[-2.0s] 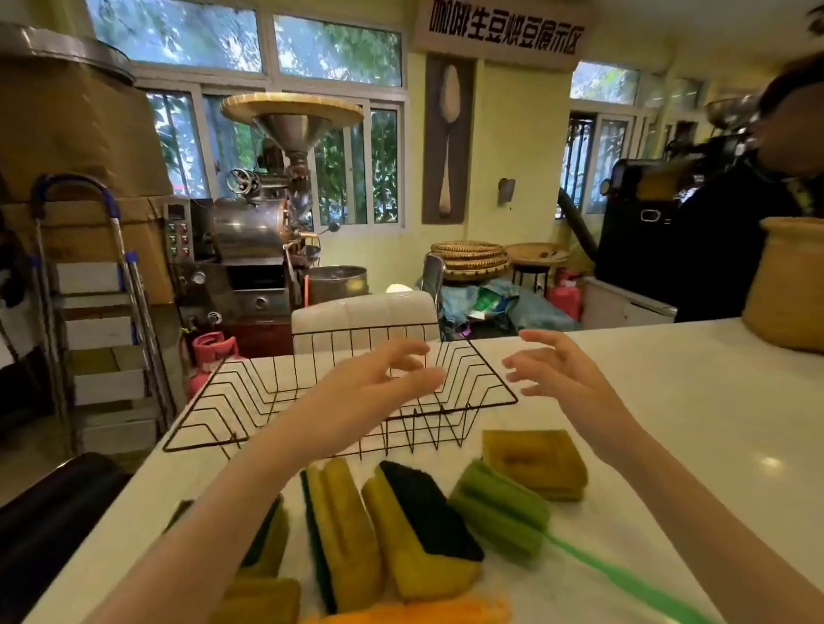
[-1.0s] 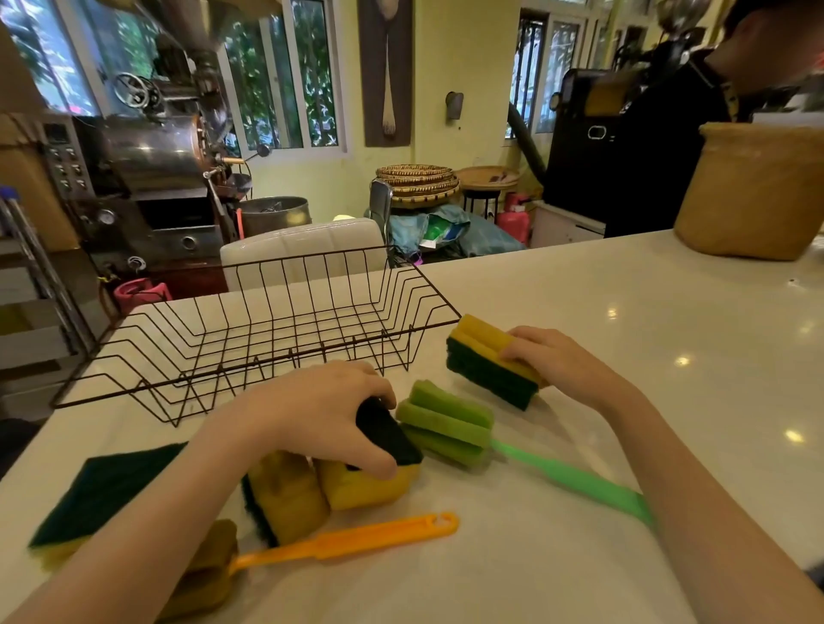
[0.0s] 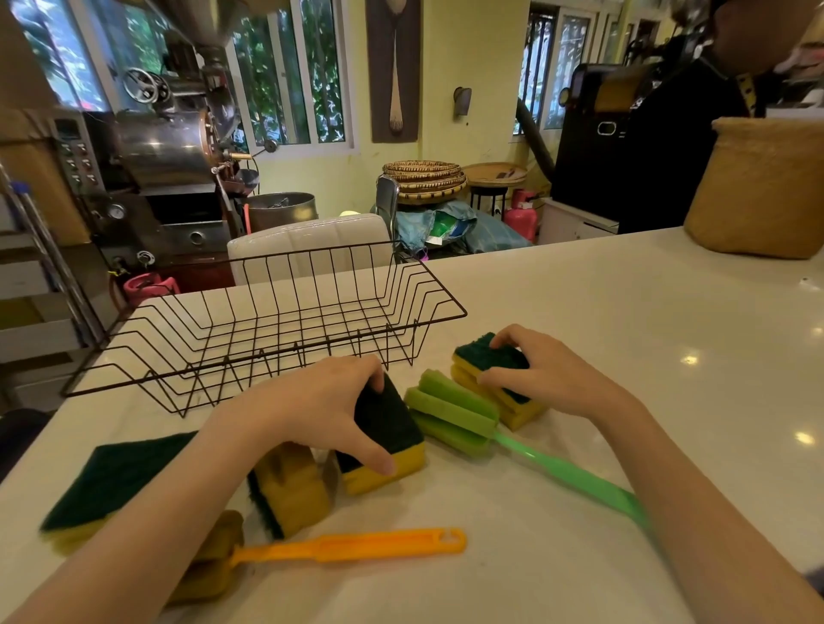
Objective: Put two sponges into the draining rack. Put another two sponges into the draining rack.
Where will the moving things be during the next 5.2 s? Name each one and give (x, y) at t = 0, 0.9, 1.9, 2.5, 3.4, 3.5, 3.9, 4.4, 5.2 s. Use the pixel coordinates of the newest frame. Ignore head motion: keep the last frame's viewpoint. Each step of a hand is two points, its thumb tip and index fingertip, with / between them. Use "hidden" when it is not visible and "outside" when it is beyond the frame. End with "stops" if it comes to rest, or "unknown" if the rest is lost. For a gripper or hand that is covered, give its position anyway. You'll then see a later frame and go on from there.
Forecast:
yellow and green sponge: (500, 380) (478, 269) (365, 271) (367, 294) (367, 294) (362, 291) (359, 297) stops
yellow and green sponge: (380, 435) (378, 310) (330, 307) (327, 308) (323, 303) (318, 300) (316, 307) stops
yellow and green sponge: (290, 488) (290, 488) (290, 488) (290, 488) (290, 488) (290, 488) (290, 488) (304, 451) (307, 429)
yellow and green sponge: (118, 489) (118, 489) (118, 489) (118, 489) (118, 489) (118, 489) (118, 489) (153, 478) (152, 476)
left hand: (398, 468)/(393, 389) (394, 335)/(391, 268) (339, 315)/(338, 276) (335, 314)/(337, 276) (327, 305)/(329, 276) (313, 294)/(315, 256) (250, 328)/(249, 254) (190, 458)/(205, 406) (182, 483)/(183, 422)
right hand: (475, 375)/(484, 345) (466, 259)/(482, 232) (349, 265)/(366, 251) (347, 286)/(363, 279) (353, 289)/(355, 274) (333, 282)/(336, 261) (249, 329)/(262, 251) (222, 487)/(190, 399) (269, 484)/(273, 409)

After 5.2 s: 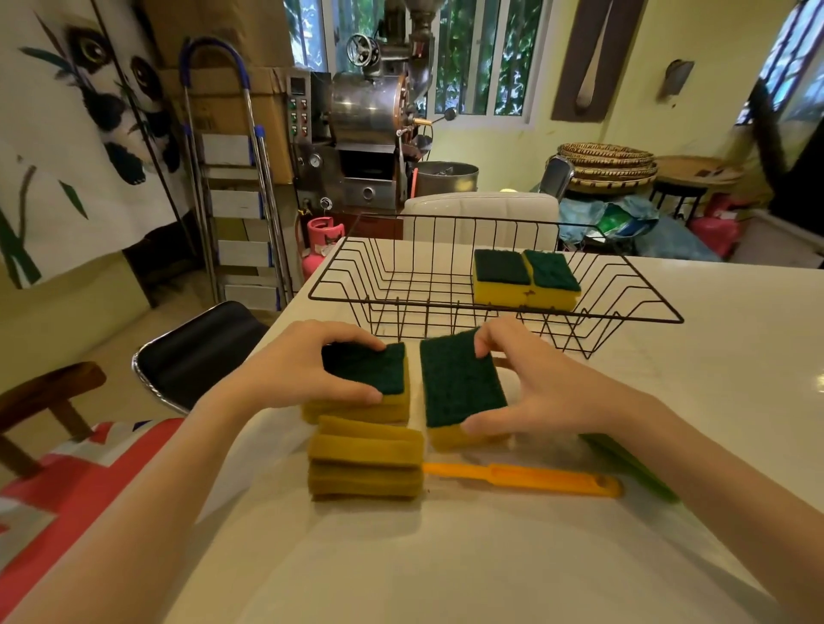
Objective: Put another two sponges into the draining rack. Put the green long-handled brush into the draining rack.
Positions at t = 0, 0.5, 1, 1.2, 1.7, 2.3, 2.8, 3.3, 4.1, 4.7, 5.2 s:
yellow and green sponge: (462, 387) (464, 396) (467, 395) (483, 386) (508, 255) (458, 248) (448, 262) (451, 274) stops
yellow and green sponge: (360, 381) (372, 374) (377, 367) (384, 364) (413, 243) (407, 266) (406, 274) (405, 273) (404, 272) (408, 266) (408, 266)
left hand: (390, 395)/(396, 345) (395, 384)/(386, 345) (382, 386)/(394, 330) (391, 381)/(404, 330) (426, 243)/(419, 201) (432, 257)/(412, 236) (424, 253)/(424, 242) (408, 279)/(414, 262) (403, 278)/(420, 260) (471, 275)/(478, 258) (640, 406)/(667, 298)
right hand: (457, 423)/(465, 359) (453, 434)/(453, 369) (466, 426)/(456, 367) (483, 415)/(468, 356) (513, 269)/(510, 220) (454, 257)/(452, 213) (443, 270)/(439, 231) (447, 280)/(441, 246) (444, 282)/(442, 250) (483, 274)/(484, 213) (620, 360)/(644, 257)

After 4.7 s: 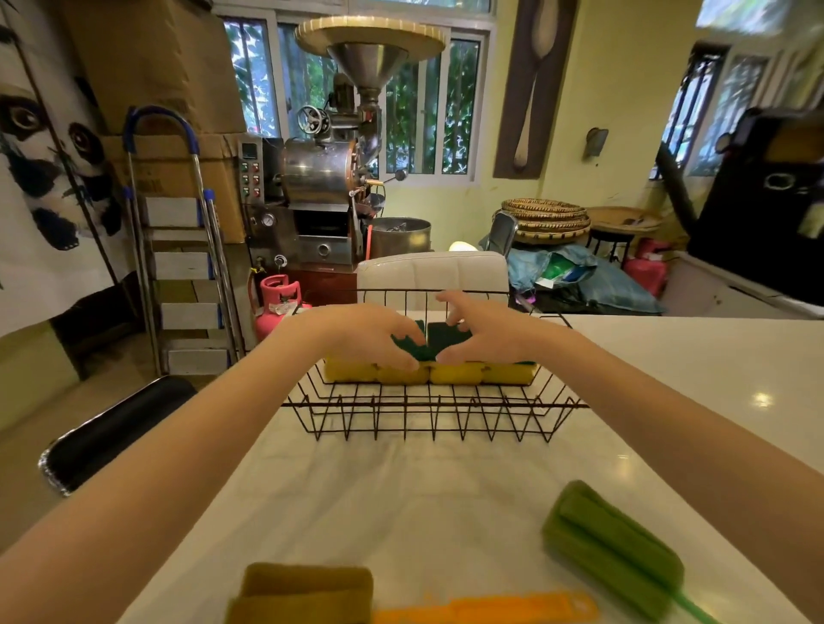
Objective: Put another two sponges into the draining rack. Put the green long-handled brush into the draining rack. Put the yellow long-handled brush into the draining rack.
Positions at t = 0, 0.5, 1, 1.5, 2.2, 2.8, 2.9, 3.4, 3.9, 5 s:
green long-handled sponge brush: (644, 573) (644, 573) (681, 576) (652, 503) (499, 348) (423, 370) (422, 373) (406, 388) stops
left hand: (420, 364)/(428, 339) (606, 521)/(617, 391) (648, 621)/(684, 522) (618, 530)/(643, 458) (447, 358)/(459, 305) (364, 379)/(375, 339) (363, 385)/(373, 346) (352, 398)/(354, 355) (377, 356)/(373, 318) outside/(382, 584)
right hand: (433, 358)/(431, 292) (580, 464)/(589, 348) outside/(691, 582) (718, 589)/(728, 573) (539, 362)/(521, 351) (459, 368)/(450, 375) (457, 372)/(446, 380) (447, 388)/(439, 391) (439, 371)/(424, 351) outside/(443, 619)

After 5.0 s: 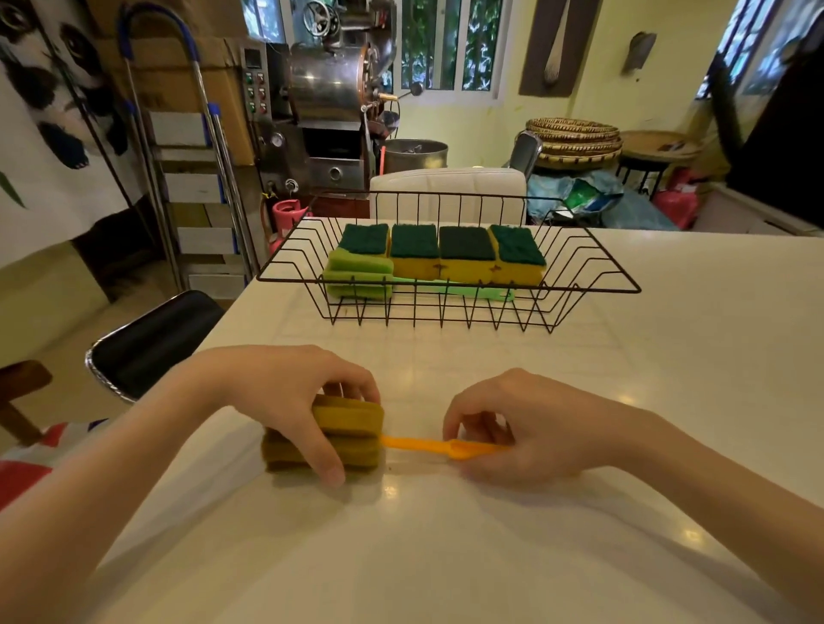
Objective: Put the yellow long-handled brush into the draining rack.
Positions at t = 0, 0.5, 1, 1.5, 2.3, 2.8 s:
yellow long-handled sponge brush: (406, 444) (427, 316) (438, 186) (536, 107) (477, 253) (461, 297)
left hand: (351, 481)/(391, 421) (392, 334)/(416, 280) (402, 149)/(391, 57) (480, 205)/(499, 191) (410, 259)/(425, 265) (399, 292)/(411, 298)
right hand: (452, 468)/(442, 450) (466, 336)/(454, 318) (461, 225)/(446, 207) (500, 146)/(495, 126) (513, 255)/(499, 205) (506, 292)/(498, 275)

